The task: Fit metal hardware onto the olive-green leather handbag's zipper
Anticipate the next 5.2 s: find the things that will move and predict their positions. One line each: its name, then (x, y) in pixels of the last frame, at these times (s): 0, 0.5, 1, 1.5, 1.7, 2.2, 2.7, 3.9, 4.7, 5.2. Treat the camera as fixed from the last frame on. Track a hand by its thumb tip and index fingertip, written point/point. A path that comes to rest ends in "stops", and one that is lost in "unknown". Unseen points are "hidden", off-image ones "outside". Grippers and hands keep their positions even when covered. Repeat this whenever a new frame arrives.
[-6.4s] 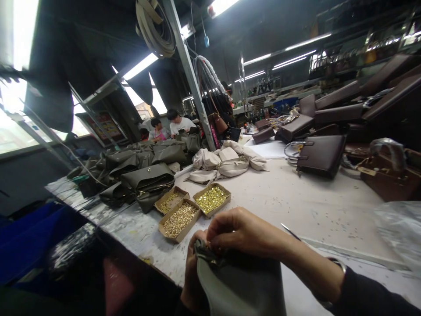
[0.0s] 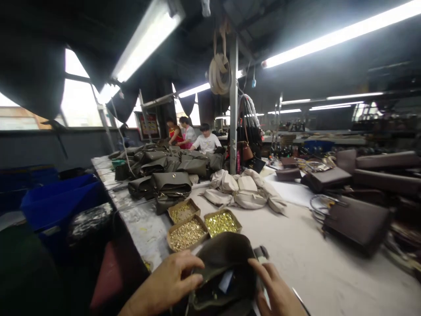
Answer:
olive-green leather handbag: (225, 274) (257, 304) outside (242, 307) (236, 303) (241, 300) (244, 300) (233, 258) (243, 303) (243, 304)
left hand: (197, 281)/(202, 278) (228, 294)/(218, 312) (243, 268)/(241, 275) (253, 271)/(259, 270) (251, 278)/(253, 286) (244, 251)/(244, 260) (242, 250)/(247, 251) (245, 258)/(246, 263) stops
right hand: (267, 292)/(251, 263) (275, 263)/(267, 255) (266, 256)/(256, 248) (266, 257)/(255, 247) (267, 257)/(257, 250) (257, 255)/(255, 250) (253, 252)/(248, 242) (251, 252)/(248, 242) (256, 242)/(252, 244) (256, 242)/(252, 245)

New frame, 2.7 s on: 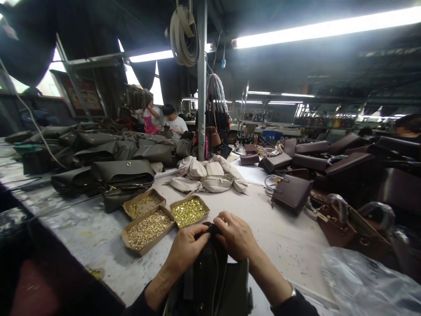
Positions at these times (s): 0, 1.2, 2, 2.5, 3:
olive-green leather handbag: (210, 279) (200, 244) (209, 281) (210, 282) (212, 277)
left hand: (209, 234)/(214, 234) (212, 240)/(212, 244) (214, 238)/(215, 245) (213, 240)/(215, 243) (211, 244)/(212, 246)
right hand: (219, 234)/(215, 225) (218, 234)/(214, 225) (222, 224)/(218, 227) (222, 224)/(218, 227) (213, 234)/(212, 233)

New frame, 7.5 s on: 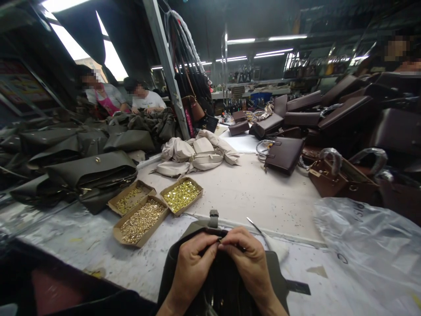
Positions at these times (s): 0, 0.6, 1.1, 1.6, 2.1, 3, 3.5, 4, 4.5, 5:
left hand: (217, 243)/(222, 243) (214, 247)/(222, 245) (215, 251)/(221, 251) (190, 232)/(192, 218) (200, 236)/(214, 218) (214, 224)/(223, 220) (210, 220)/(214, 216) (217, 217)/(222, 218) (217, 219)/(222, 218) (214, 221)/(219, 220)
right hand: (221, 245)/(222, 248) (221, 247)/(223, 250) (222, 245)/(223, 249) (215, 254)/(212, 261) (219, 246)/(217, 249) (227, 235)/(225, 236) (220, 237)/(217, 241) (227, 227)/(222, 230) (225, 228)/(221, 230) (222, 227)/(221, 231)

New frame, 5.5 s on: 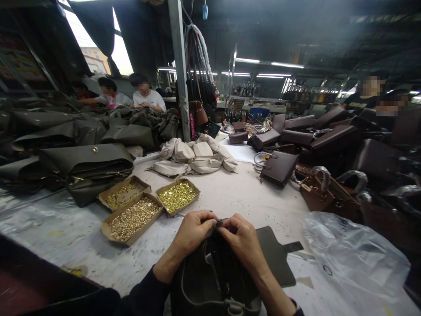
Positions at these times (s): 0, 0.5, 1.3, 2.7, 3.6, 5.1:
olive-green leather handbag: (216, 276) (217, 276) (216, 277) (216, 273) (213, 272) (209, 267)
left hand: (215, 222)/(219, 222) (215, 224)/(219, 222) (213, 224)/(211, 214) (204, 224)/(202, 212) (202, 226)/(200, 217) (205, 229)/(205, 218)
right hand: (221, 228)/(223, 232) (223, 226)/(224, 229) (214, 211)/(213, 214) (208, 211)/(211, 216) (207, 229)/(206, 227) (214, 227)/(213, 220)

